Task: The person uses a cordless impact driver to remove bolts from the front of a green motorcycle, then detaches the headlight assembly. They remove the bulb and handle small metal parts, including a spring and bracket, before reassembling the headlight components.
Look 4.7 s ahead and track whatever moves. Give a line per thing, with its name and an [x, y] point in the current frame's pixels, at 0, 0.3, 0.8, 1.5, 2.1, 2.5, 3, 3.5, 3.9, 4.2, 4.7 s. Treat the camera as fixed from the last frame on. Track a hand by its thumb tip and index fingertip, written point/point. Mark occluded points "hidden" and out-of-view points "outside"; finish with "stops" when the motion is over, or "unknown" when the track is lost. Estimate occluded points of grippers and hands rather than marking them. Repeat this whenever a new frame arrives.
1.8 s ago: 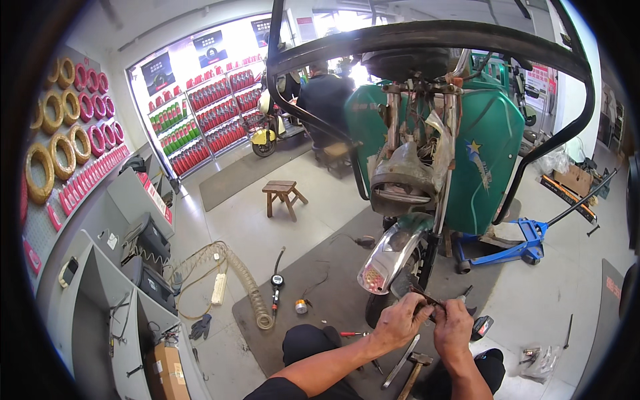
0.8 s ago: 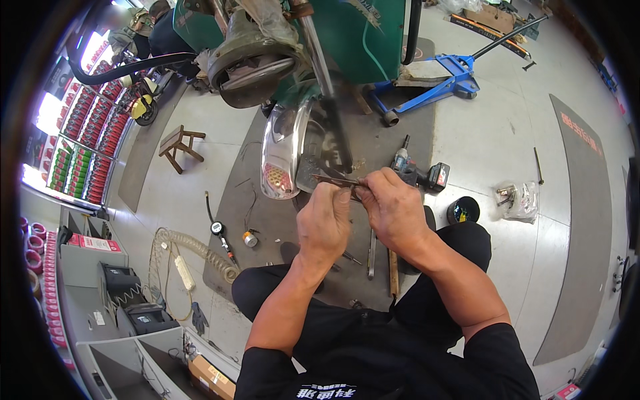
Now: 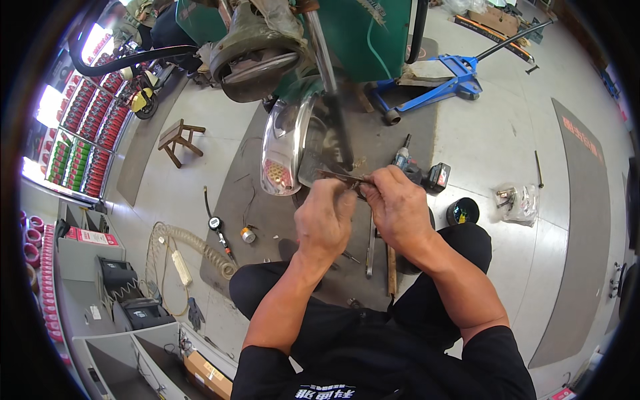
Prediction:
rusty metal bracket with dark plate: [349, 178] [349, 178] [382, 158] [385, 166] [360, 191] [353, 191] [342, 189] [347, 194] [343, 197] [347, 200] [351, 203]
left hand: [354, 194]/[340, 183] [350, 189]/[339, 184] [347, 216]/[347, 218] [345, 231]/[345, 232] [334, 205]/[315, 186] [330, 189]/[325, 184] [314, 188]/[318, 184] [331, 197]/[333, 188] [336, 203]/[335, 193] [337, 197]/[337, 197] [342, 194]/[337, 191]
right hand: [366, 188]/[370, 181] [367, 188]/[371, 181] [409, 161]/[414, 161] [408, 168]/[412, 168] [384, 185]/[387, 188] [373, 193]/[376, 193] [370, 204]/[370, 191] [362, 202]/[362, 173] [352, 202]/[349, 185] [354, 198]/[349, 186] [359, 194]/[353, 181]

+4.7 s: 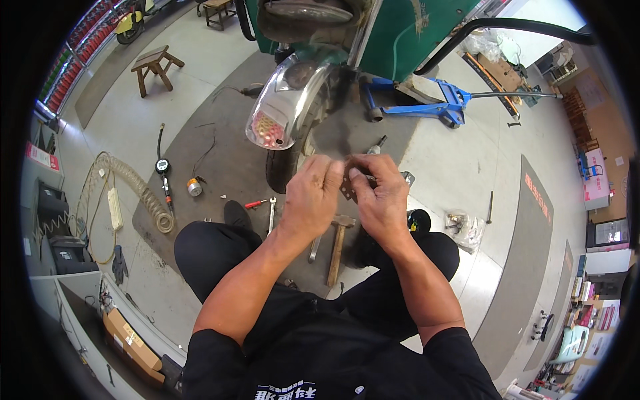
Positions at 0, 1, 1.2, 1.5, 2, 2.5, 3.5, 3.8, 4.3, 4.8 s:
left hand: [342, 167]/[334, 162] [349, 166]/[337, 172] [352, 161]/[340, 167] [335, 153]/[335, 176] [329, 165]/[334, 180] [343, 179]/[333, 171] [341, 173]/[341, 181] [334, 173]/[342, 190] [336, 174]/[340, 182] [336, 173]/[334, 185]
right hand: [358, 171]/[356, 157] [363, 172]/[360, 160] [363, 172]/[360, 161] [359, 170]/[357, 158] [358, 176]/[354, 166] [361, 176]/[357, 167] [361, 179]/[356, 169] [360, 184]/[357, 175] [361, 182]/[358, 175] [366, 184]/[363, 175]

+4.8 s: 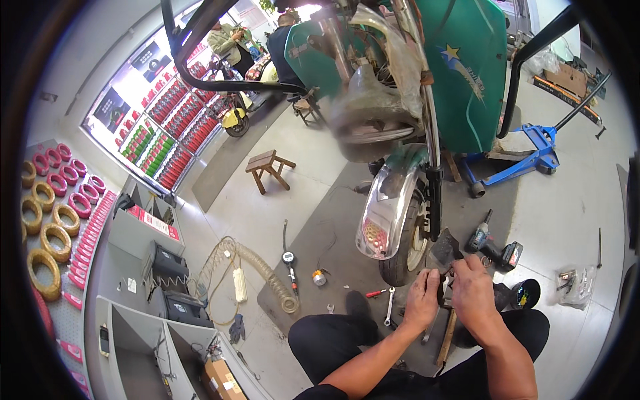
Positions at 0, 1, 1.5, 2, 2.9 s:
rusty metal bracket with dark plate: [447, 276] [482, 230] [485, 246] [481, 237] [479, 215]
round plastic-wrapped headlight assembly: [375, 122] [375, 122] [375, 122] [376, 126] [346, 92]
left hand: [436, 270]/[437, 279] [431, 323]/[427, 319] [366, 167]/[340, 148] [354, 146]/[365, 142] [337, 113]/[356, 109]
right hand: [460, 278]/[457, 270] [488, 234]/[484, 223] [493, 236]/[490, 230] [488, 230]/[485, 224] [493, 188]/[489, 184]

